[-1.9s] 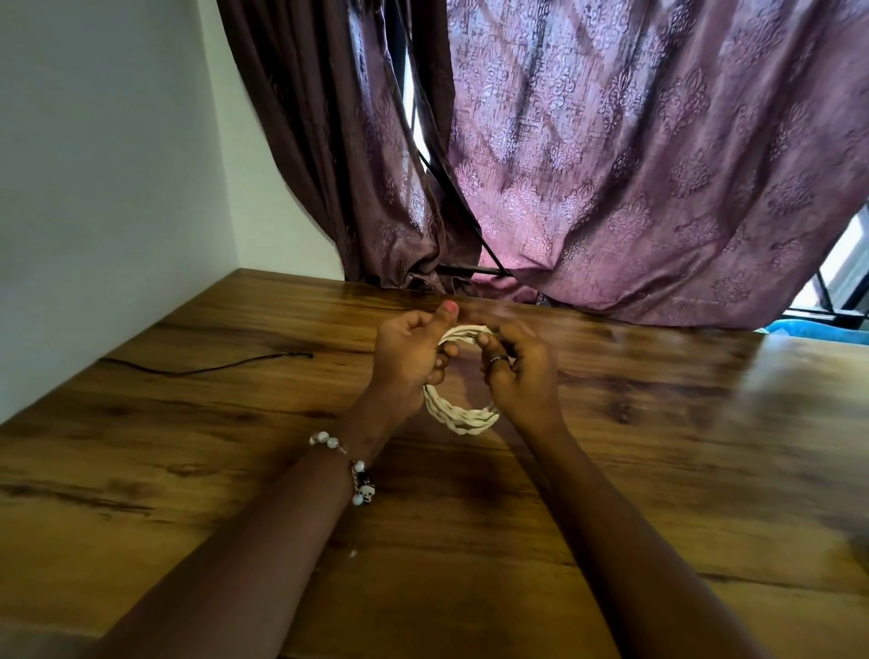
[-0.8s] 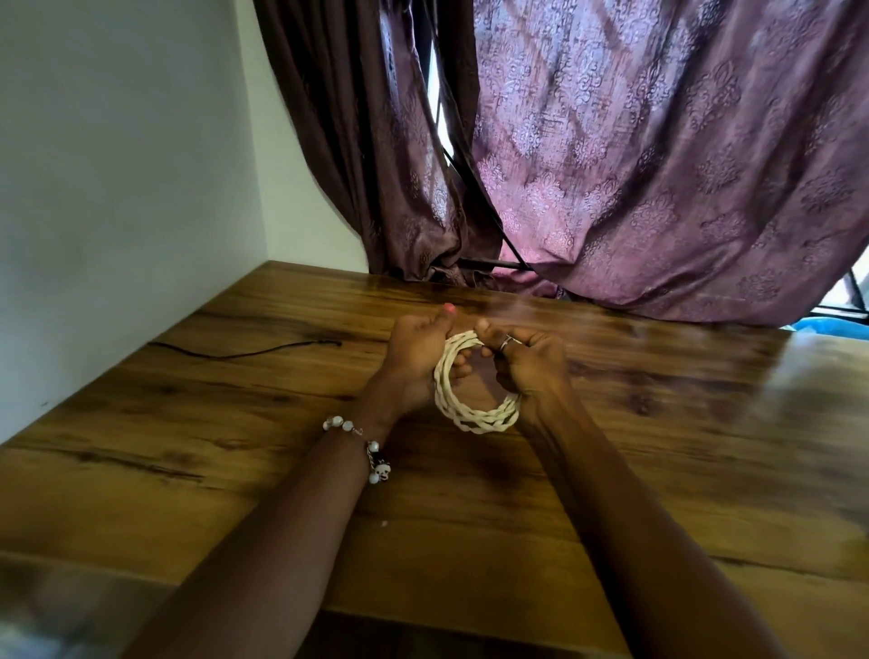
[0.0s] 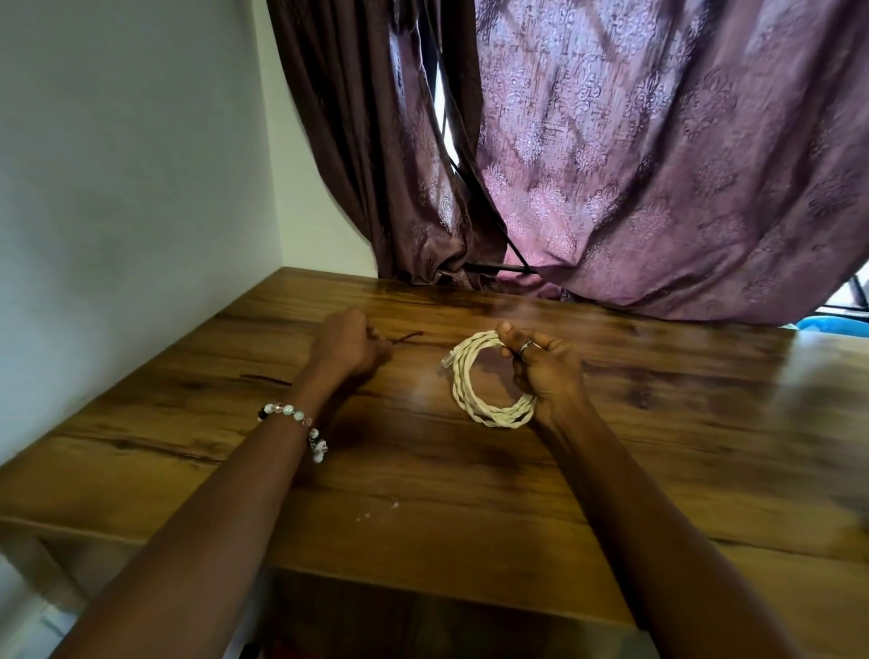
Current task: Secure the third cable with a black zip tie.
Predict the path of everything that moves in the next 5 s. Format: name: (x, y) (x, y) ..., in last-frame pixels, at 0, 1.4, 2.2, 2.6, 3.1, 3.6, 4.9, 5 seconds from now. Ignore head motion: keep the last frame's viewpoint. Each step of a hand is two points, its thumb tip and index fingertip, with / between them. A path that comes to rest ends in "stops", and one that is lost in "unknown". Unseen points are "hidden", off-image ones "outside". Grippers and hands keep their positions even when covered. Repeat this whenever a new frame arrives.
coiled white twisted cable: (492, 379) (509, 371) (509, 378) (512, 381) stops
black zip tie: (339, 364) (524, 356) (498, 344) (491, 359) (490, 365) (492, 367) (498, 369) (499, 370)
left hand: (391, 343)/(377, 350) (516, 342)/(514, 352) (467, 298)/(473, 289) (495, 315)/(500, 325) (494, 315)/(497, 330) (498, 307)/(500, 325) stops
right hand: (501, 323)/(501, 345) (526, 320)/(514, 319) (521, 323)/(516, 315) (524, 321)/(519, 311) (524, 319)/(521, 310) stops

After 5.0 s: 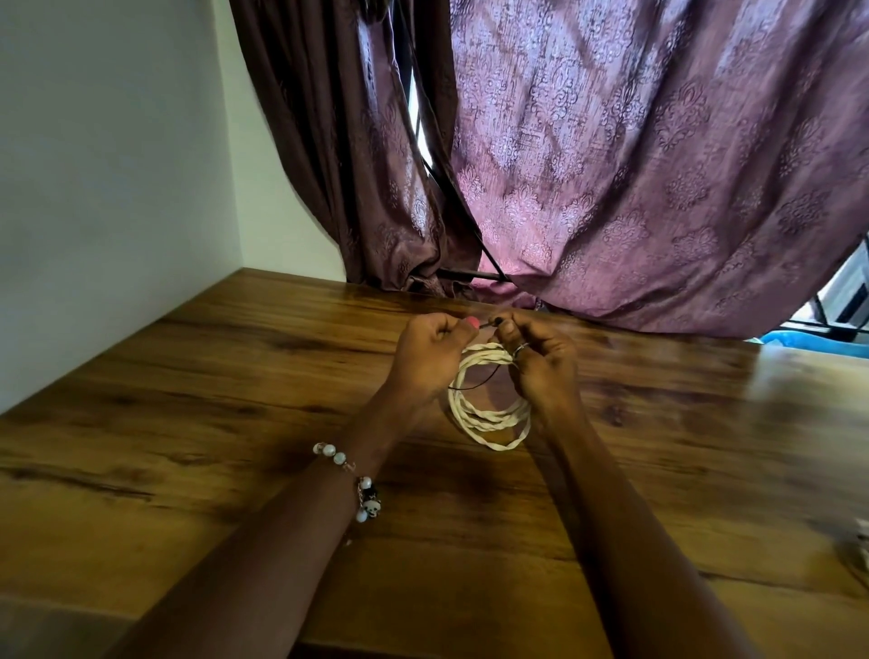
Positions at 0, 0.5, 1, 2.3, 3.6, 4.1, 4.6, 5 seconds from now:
coiled white twisted cable: (489, 397) (488, 396) (495, 404) (504, 395) (492, 406) (490, 401) (494, 406) (493, 418)
black zip tie: (468, 389) (467, 387) (481, 397) (513, 349) (522, 304) (525, 303) (524, 304) (542, 315)
left hand: (473, 318)/(475, 339) (476, 324)/(484, 337) (492, 323)/(500, 315) (517, 358)/(512, 342) (500, 339)/(507, 343) (502, 329)/(508, 324) (506, 338)/(510, 338) (507, 353)/(519, 363)
right hand: (500, 325)/(493, 315) (492, 329)/(482, 321) (488, 332)/(478, 327) (507, 329)/(506, 341) (505, 326)/(507, 324) (513, 318)/(511, 321) (511, 322)/(508, 317) (530, 319)/(532, 319)

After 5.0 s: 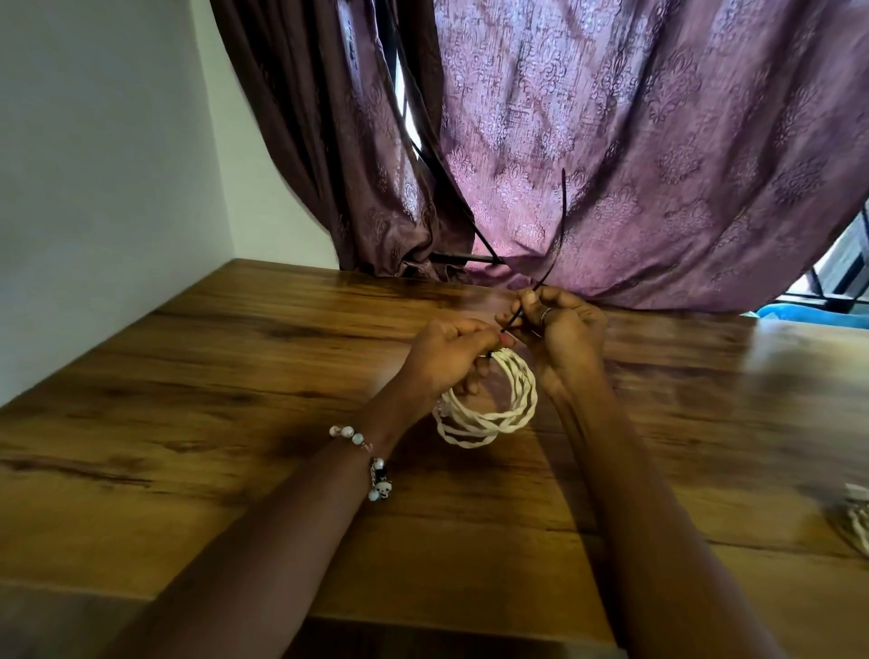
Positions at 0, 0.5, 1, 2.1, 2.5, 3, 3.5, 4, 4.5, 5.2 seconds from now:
coiled white twisted cable: (486, 398) (485, 410) (510, 414) (472, 371) (485, 377) (490, 390) (483, 400) (479, 388) (485, 392) (474, 374)
black zip tie: (532, 294) (533, 287) (550, 285) (470, 363) (479, 370) (499, 341) (506, 337) (486, 337) (500, 340) (469, 326)
left hand: (498, 333)/(511, 343) (513, 347)/(511, 360) (527, 358)/(519, 371) (475, 334)/(470, 323) (493, 339)/(491, 327) (497, 350)/(509, 336) (503, 362)/(494, 337) (485, 352)/(482, 349) (504, 359)/(492, 344) (469, 338)/(478, 326)
right hand: (521, 298)/(522, 298) (514, 311)/(520, 299) (539, 307)/(538, 296) (525, 314)/(509, 308) (503, 356)/(488, 349) (501, 365)/(495, 346) (512, 337)/(510, 307) (491, 339)/(483, 298) (496, 319)/(502, 279) (482, 330)/(476, 280)

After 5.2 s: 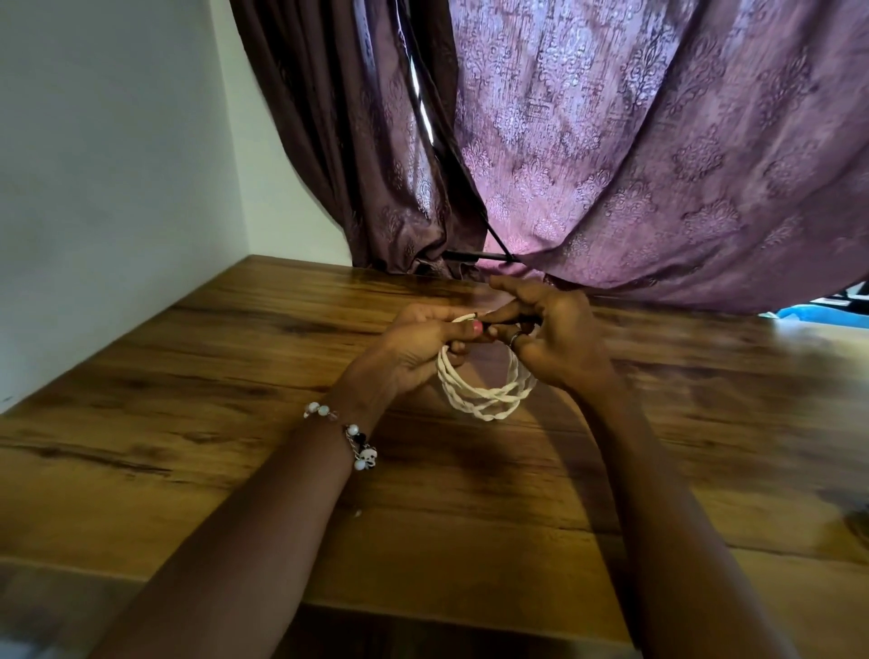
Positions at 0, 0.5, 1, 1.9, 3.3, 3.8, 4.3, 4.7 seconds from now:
coiled white twisted cable: (486, 371) (476, 368) (502, 380) (485, 409) (485, 363) (494, 359) (508, 377) (515, 383)
black zip tie: (482, 323) (476, 337) (505, 342) (504, 358) (478, 322) (492, 315) (510, 332) (522, 341)
left hand: (481, 335)/(491, 323) (475, 328)/(477, 325) (508, 338)/(513, 322) (506, 377)/(503, 366) (480, 326)/(485, 308) (491, 322)/(499, 302) (510, 332)/(519, 316) (516, 361)/(513, 336)
right hand: (495, 327)/(490, 277) (545, 273)/(529, 287) (511, 366)/(494, 350) (503, 342)/(499, 313) (520, 345)/(506, 339) (496, 346)/(486, 330) (520, 330)/(524, 307) (532, 314)/(533, 310)

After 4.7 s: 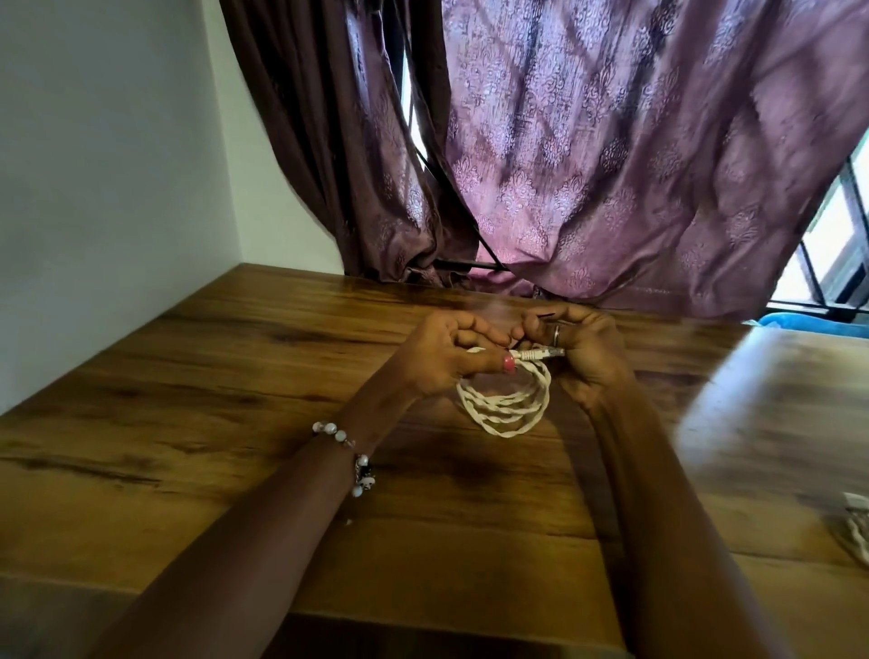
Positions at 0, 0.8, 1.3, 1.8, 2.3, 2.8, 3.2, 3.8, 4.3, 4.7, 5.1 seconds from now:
coiled white twisted cable: (505, 390) (502, 390) (490, 383) (485, 381) (486, 382) (486, 384) stops
black zip tie: (512, 349) (508, 346) (494, 342) (490, 342) (494, 347) (494, 351) stops
right hand: (521, 324)/(522, 319) (522, 317)/(518, 310) (508, 321)/(500, 297) (519, 339)/(506, 327) (532, 350)/(505, 343) (511, 357)/(499, 349) (519, 358)/(508, 319) (520, 356)/(512, 320) (499, 354)/(498, 304) (501, 348)/(499, 313) (504, 360)/(502, 328)

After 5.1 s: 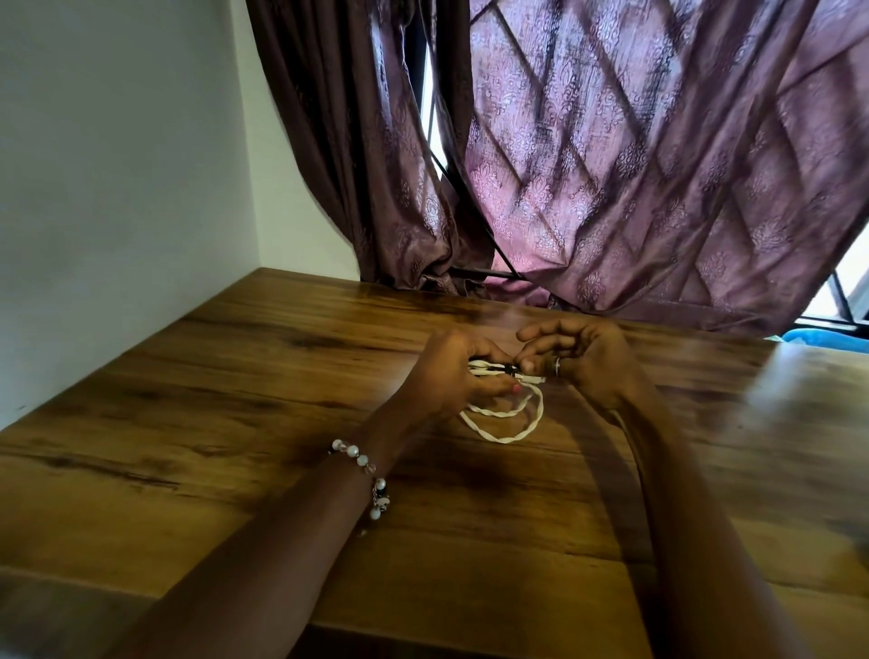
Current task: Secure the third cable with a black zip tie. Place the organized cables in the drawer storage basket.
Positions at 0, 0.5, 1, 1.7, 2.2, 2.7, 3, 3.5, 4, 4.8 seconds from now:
coiled white twisted cable: (502, 401) (501, 402) (500, 402) (505, 404) (505, 374) (499, 368) (487, 359) (523, 392) (808, 494) (795, 553)
black zip tie: (511, 368) (507, 364) (502, 366) (507, 368) (498, 334) (498, 325) (482, 320) (521, 354) (824, 462) (813, 519)
left hand: (515, 388)/(511, 367) (516, 383)/(514, 365) (512, 384)/(512, 365) (515, 385)/(497, 337) (509, 357)/(492, 309) (483, 347)/(479, 306) (466, 337)/(465, 317) (507, 356)/(520, 366) (759, 460)/(762, 468) (752, 513)/(743, 505)
right hand: (522, 372)/(521, 340) (519, 359)/(521, 338) (509, 362)/(511, 310) (527, 368)/(516, 345) (530, 339)/(518, 339) (532, 366)/(517, 343) (513, 357)/(510, 333) (559, 398)/(557, 405) (864, 516)/(863, 534) outside

